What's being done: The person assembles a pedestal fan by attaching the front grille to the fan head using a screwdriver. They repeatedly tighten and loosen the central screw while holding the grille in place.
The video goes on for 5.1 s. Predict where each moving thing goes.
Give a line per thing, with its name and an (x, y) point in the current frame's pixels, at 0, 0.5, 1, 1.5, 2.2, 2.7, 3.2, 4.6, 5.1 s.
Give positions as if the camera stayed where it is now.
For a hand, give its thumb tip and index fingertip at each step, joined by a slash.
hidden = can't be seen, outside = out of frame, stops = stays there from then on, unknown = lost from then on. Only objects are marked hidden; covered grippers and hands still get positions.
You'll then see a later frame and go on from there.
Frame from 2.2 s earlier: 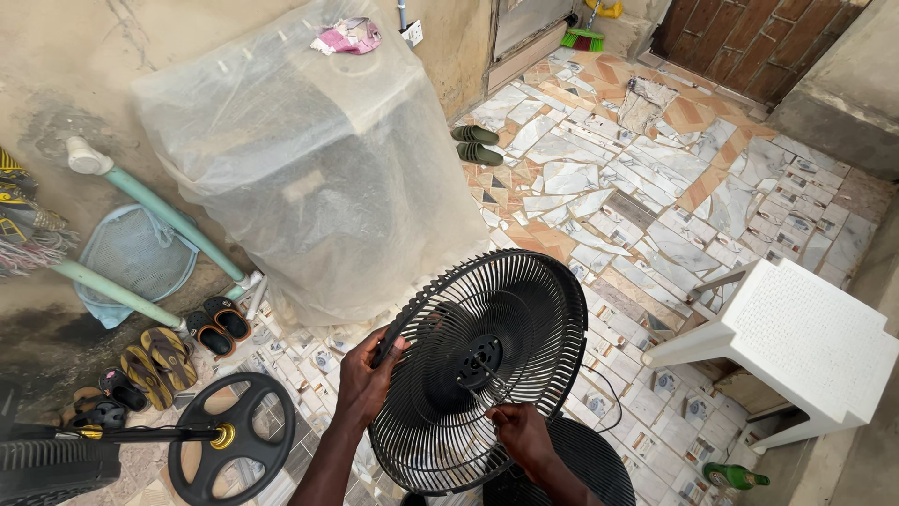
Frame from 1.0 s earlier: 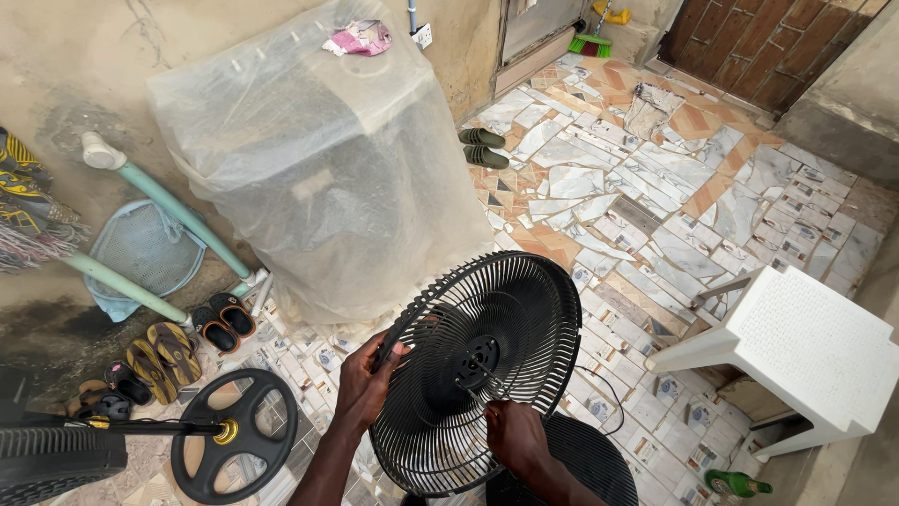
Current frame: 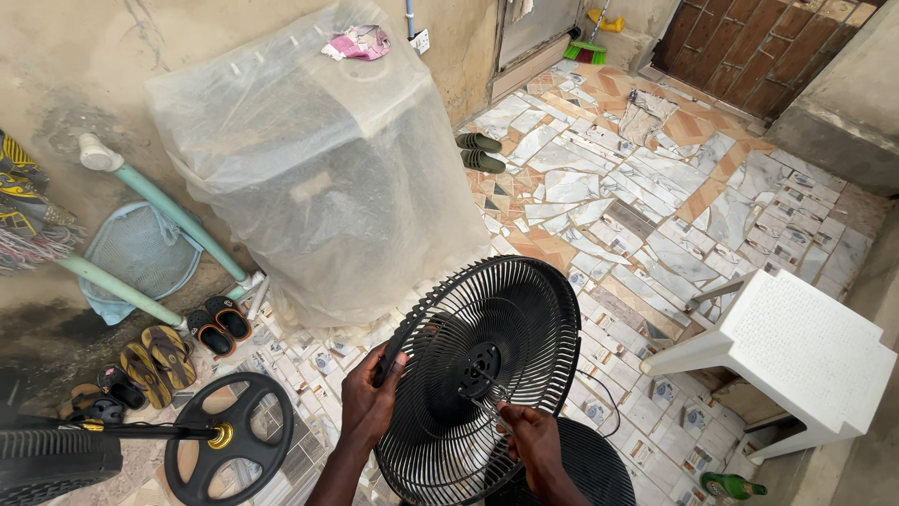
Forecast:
right hand: (503, 410)/(500, 413) (500, 409)/(502, 412) (501, 410)/(501, 412) (504, 409)/(507, 411) (501, 419)/(502, 406) (502, 405)/(507, 412) (506, 410)/(511, 432) (506, 410)/(513, 425) (511, 415)/(513, 423)

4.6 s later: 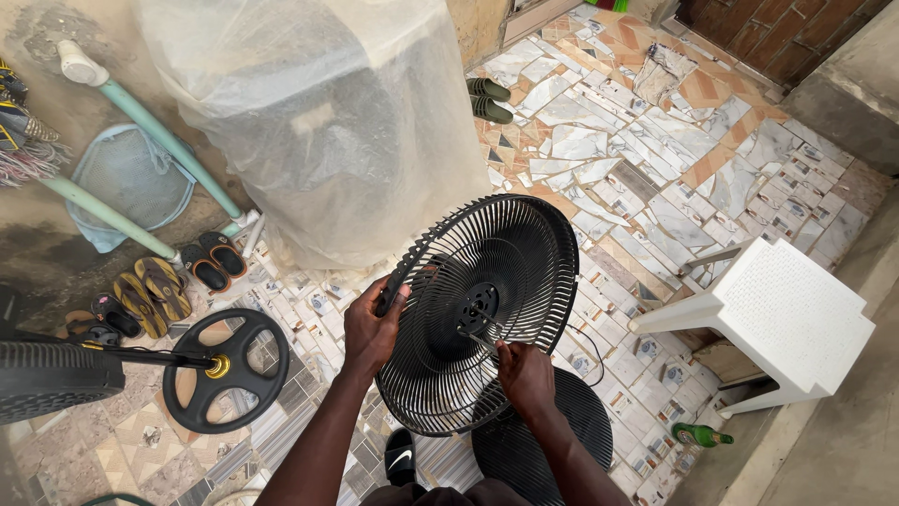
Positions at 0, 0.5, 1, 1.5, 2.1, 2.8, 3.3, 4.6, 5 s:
black pedestal fan with rear grille: (478, 312) (480, 313) (479, 313) (478, 312) (478, 314) (474, 321) (475, 325) (535, 325) (615, 436)
slim silver screwdriver: (486, 343) (488, 346) (490, 349) (489, 352) (490, 355) (486, 348) (491, 337) outside outside
left hand: (409, 289)/(399, 282) (411, 291)/(398, 283) (411, 291)/(400, 282) (412, 293)/(401, 284) (409, 292)/(398, 283) (404, 307)/(393, 295) (408, 318)/(400, 306) (478, 294)/(460, 283) (647, 468)/(630, 437)
right hand: (498, 351)/(503, 365) (502, 356)/(503, 364) (499, 355)/(501, 355) (497, 363)/(499, 364) (494, 370)/(499, 366) (487, 350)/(480, 357) (460, 347)/(461, 347) outside outside

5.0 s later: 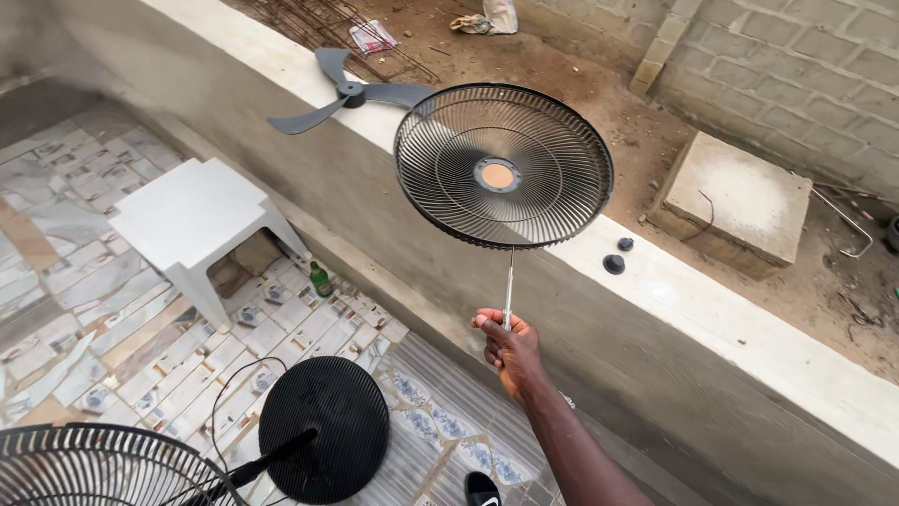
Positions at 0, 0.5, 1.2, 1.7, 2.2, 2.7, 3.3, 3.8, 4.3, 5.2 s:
black pedestal fan with rear grille: (105, 471) hidden hidden outside outside outside outside outside outside outside
slim silver screwdriver: (508, 297) (764, 312) (761, 300) (511, 323) (279, 407) outside (123, 493) outside (97, 501) (97, 497)
left hand: (143, 435)/(123, 445) (347, 328)/(330, 328) (361, 315)/(346, 314) outside outside outside outside outside outside outside
right hand: (485, 319)/(484, 314) (732, 329)/(734, 328) (740, 311)/(734, 320) (505, 340)/(503, 355) (283, 435)/(292, 442) outside (147, 480)/(160, 475) (134, 481)/(143, 482) (112, 486)/(112, 486) (118, 481)/(113, 481)

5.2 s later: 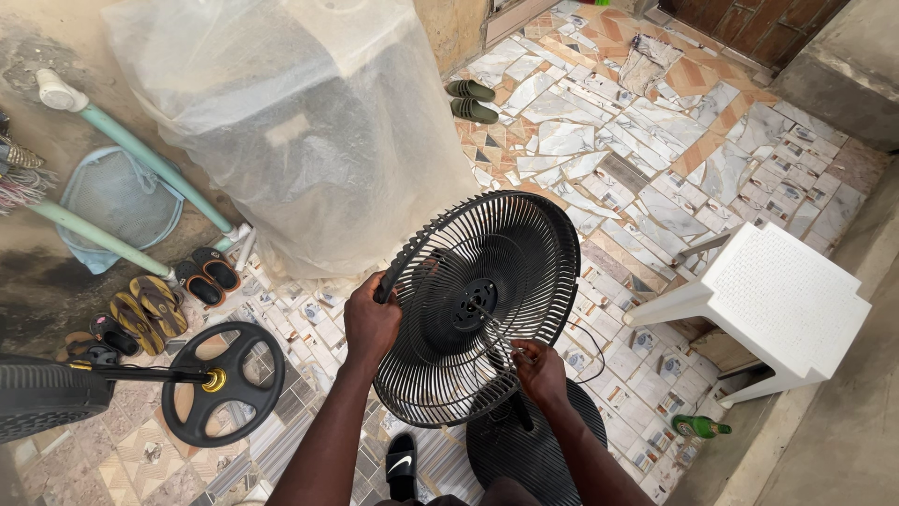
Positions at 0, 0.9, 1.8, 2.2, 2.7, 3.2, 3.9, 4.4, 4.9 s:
slim silver screwdriver: (504, 339) (508, 345) (518, 345) (513, 344) (517, 347) (512, 340) (514, 342) (518, 351) (510, 340)
right hand: (514, 354)/(513, 345) (526, 349)/(508, 357) (543, 343)/(540, 343) (525, 354)/(520, 362) (541, 346)/(527, 356) (527, 355)/(529, 351) (534, 349)/(529, 369) (540, 355)/(518, 365) (532, 352)/(531, 354)

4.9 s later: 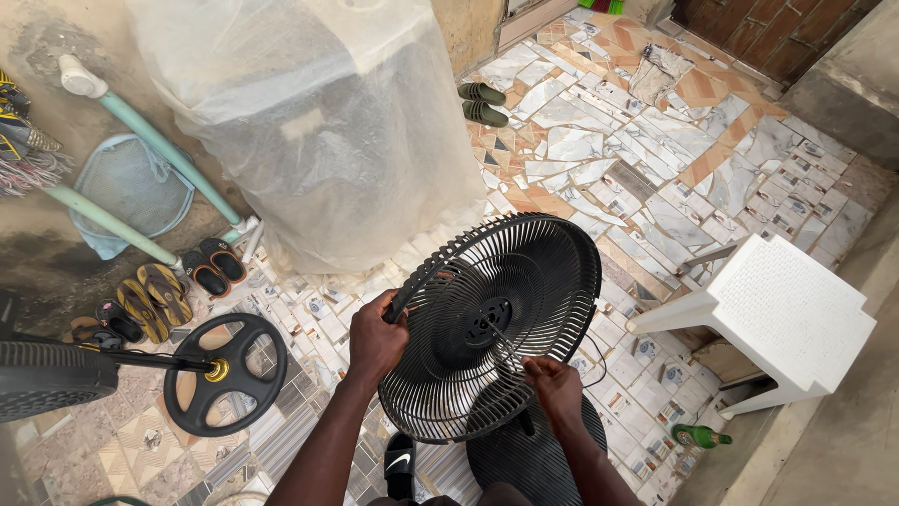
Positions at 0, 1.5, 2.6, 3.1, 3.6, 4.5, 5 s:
right hand: (531, 361)/(530, 363) (559, 363)/(544, 369) (525, 376)/(530, 373) (530, 367)/(530, 381) (530, 367)/(522, 385) stops

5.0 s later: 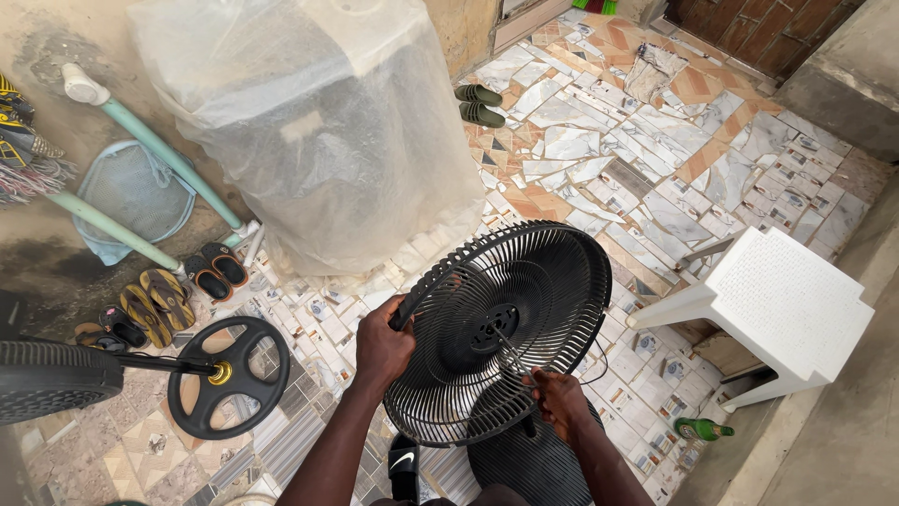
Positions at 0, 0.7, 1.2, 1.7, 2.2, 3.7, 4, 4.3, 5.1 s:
black pedestal fan with rear grille: (494, 330) (478, 339) (474, 359) (461, 366) (452, 363) (452, 342) (445, 343) (442, 343) (433, 344)
slim silver screwdriver: (515, 357) (501, 364) (500, 375) (488, 377) (493, 378) (482, 360) (480, 361) (477, 362) (474, 374)
left hand: (409, 321)/(415, 302) (418, 297)/(414, 279) (425, 316)/(425, 315) (423, 321)/(419, 315) (420, 322)/(417, 318) (393, 326)/(399, 254) (380, 319)/(378, 256) (377, 321)/(375, 258) (370, 319)/(364, 255)
right hand: (536, 367)/(524, 385) (520, 371)/(513, 390) (522, 377)/(518, 399) (502, 390)/(505, 392) (520, 365)/(529, 406) (500, 361)/(506, 368) (503, 359)/(507, 382) (498, 362)/(507, 389) (497, 394)/(495, 385)

